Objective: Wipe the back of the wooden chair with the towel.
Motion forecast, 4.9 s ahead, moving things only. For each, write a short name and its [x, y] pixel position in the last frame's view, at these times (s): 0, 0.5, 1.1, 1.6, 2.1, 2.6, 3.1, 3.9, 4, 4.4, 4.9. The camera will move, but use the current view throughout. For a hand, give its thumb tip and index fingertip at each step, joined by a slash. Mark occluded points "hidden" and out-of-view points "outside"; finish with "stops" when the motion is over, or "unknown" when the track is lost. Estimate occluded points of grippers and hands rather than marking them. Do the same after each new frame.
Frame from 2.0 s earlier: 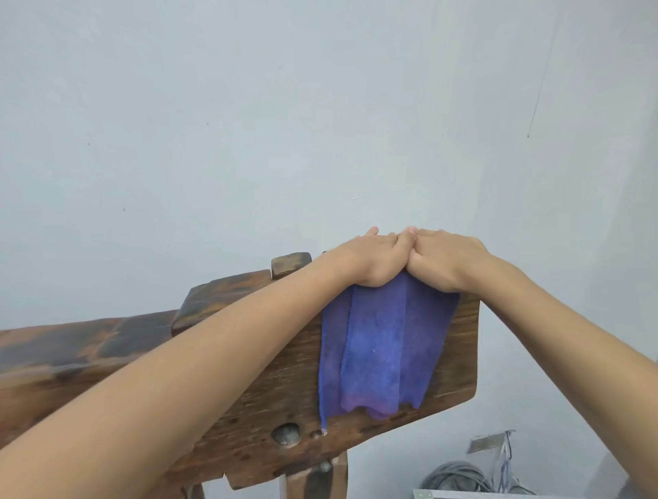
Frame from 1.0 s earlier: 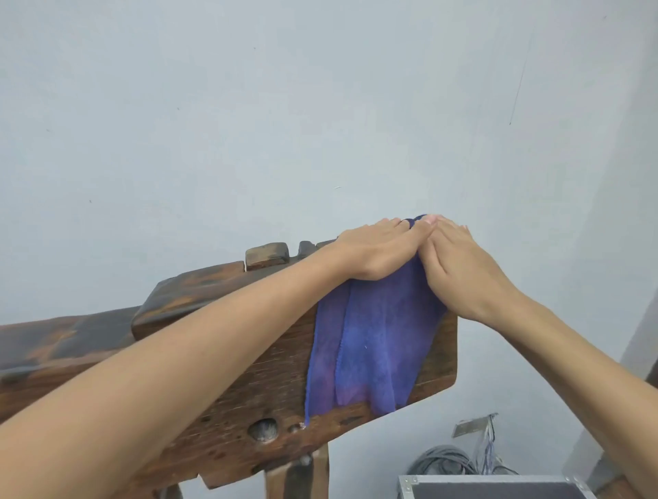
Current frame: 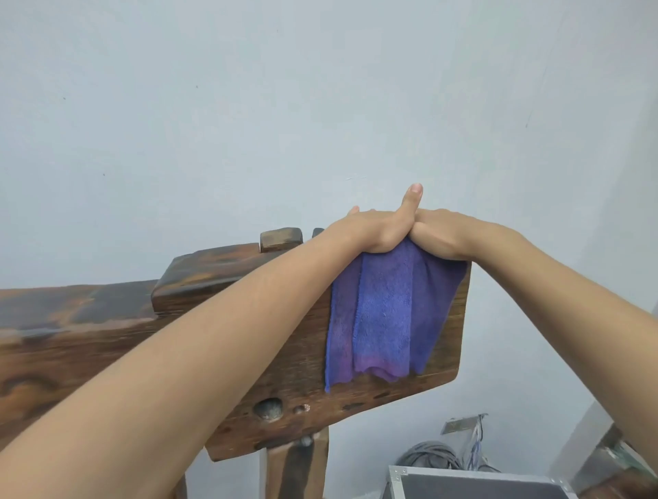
purple towel: [391, 307] [335, 321] [276, 333] [243, 341] [210, 351] [164, 369] [117, 385] [75, 391] [69, 388] outside outside
left hand: [419, 189]/[413, 214] [362, 206]/[354, 220] [302, 213]/[299, 213] [250, 216]/[258, 221] [195, 225]/[220, 232] [130, 262]/[160, 265] [103, 264]/[136, 274] [56, 266]/[95, 258] [41, 268]/[80, 258] outside/[13, 255] outside
right hand: [397, 219]/[382, 220] [339, 229]/[323, 229] [279, 238]/[270, 233] [229, 244]/[209, 232] [179, 251]/[189, 247] [136, 282]/[156, 278] [96, 287]/[120, 266] [76, 269]/[94, 266] [72, 267]/[96, 263] outside/[24, 261] outside

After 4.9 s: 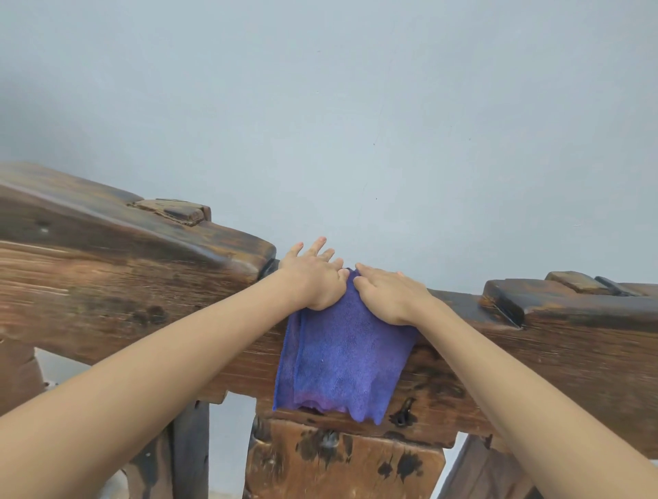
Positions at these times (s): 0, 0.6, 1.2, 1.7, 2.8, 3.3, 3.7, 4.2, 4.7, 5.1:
purple towel: [343, 348] [300, 336] [288, 332] [243, 306] [214, 305] [211, 293] [205, 304] [168, 291] [108, 276] [83, 268]
left hand: [343, 266]/[339, 254] [292, 256]/[284, 236] [276, 247]/[273, 239] [204, 213]/[198, 212] [216, 215]/[221, 218] [195, 196]/[196, 170] [176, 176]/[173, 197] [159, 179]/[179, 189] [70, 161]/[95, 161] [27, 151]/[56, 153]
right hand: [361, 277]/[359, 261] [304, 261]/[302, 266] [294, 257]/[287, 266] [224, 221]/[219, 217] [235, 215]/[228, 218] [211, 208]/[218, 184] [175, 219]/[186, 192] [144, 204]/[148, 180] [75, 171]/[80, 160] [45, 164]/[57, 156]

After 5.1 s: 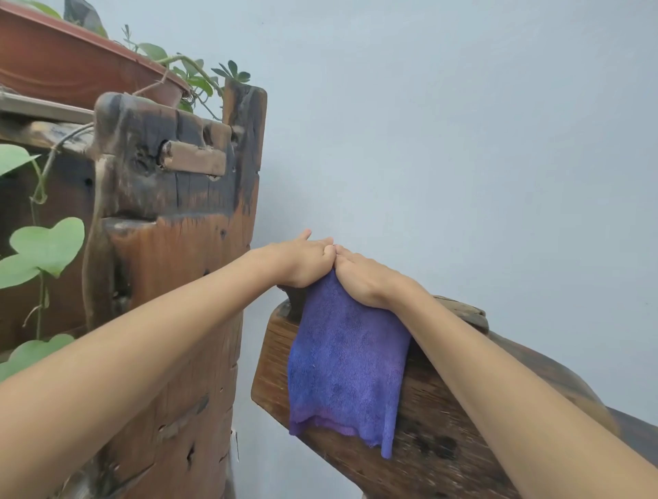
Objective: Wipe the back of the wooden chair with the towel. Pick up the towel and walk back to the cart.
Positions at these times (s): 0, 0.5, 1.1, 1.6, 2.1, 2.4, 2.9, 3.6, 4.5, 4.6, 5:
purple towel: [345, 358] [322, 340] [304, 348] [228, 374] outside outside outside hidden hidden hidden hidden
left hand: [326, 243]/[331, 240] [303, 238]/[300, 262] [270, 264]/[281, 258] [257, 329]/[273, 306] outside/[430, 488] outside outside unknown
right hand: [336, 254]/[330, 242] [312, 243]/[315, 247] [265, 252]/[259, 236] [296, 344]/[312, 264] outside outside unknown

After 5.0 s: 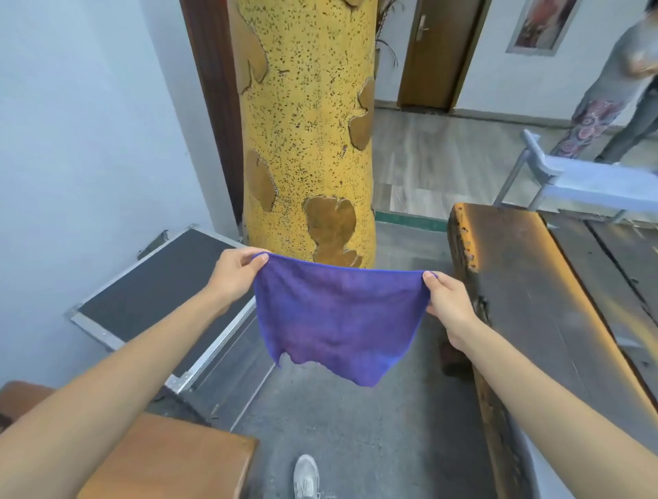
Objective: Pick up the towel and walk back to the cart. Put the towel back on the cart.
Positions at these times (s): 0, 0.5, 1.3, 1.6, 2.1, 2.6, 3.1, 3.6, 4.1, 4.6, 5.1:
purple towel: [339, 315] [401, 239] [469, 174] [466, 158] [464, 128] [471, 120] [491, 110] [520, 112] [557, 117] [588, 126] [590, 160]
left hand: [263, 258]/[273, 258] [349, 197]/[354, 197] [428, 140]/[429, 144] [429, 129]/[430, 134] [432, 109]/[433, 113] [448, 100]/[448, 105] [473, 93]/[473, 96] [518, 97]/[519, 99] [582, 106]/[582, 109] [640, 121]/[638, 126] [645, 166]/[642, 171]
right hand: [426, 276]/[414, 287] [478, 225]/[465, 232] [532, 160]/[521, 167] [523, 139]/[514, 147] [510, 112]/[505, 122] [513, 107]/[508, 114] [525, 106]/[521, 111] [546, 111]/[544, 114] [559, 118]/[556, 120] [575, 124]/[574, 120] [569, 159]/[566, 157]

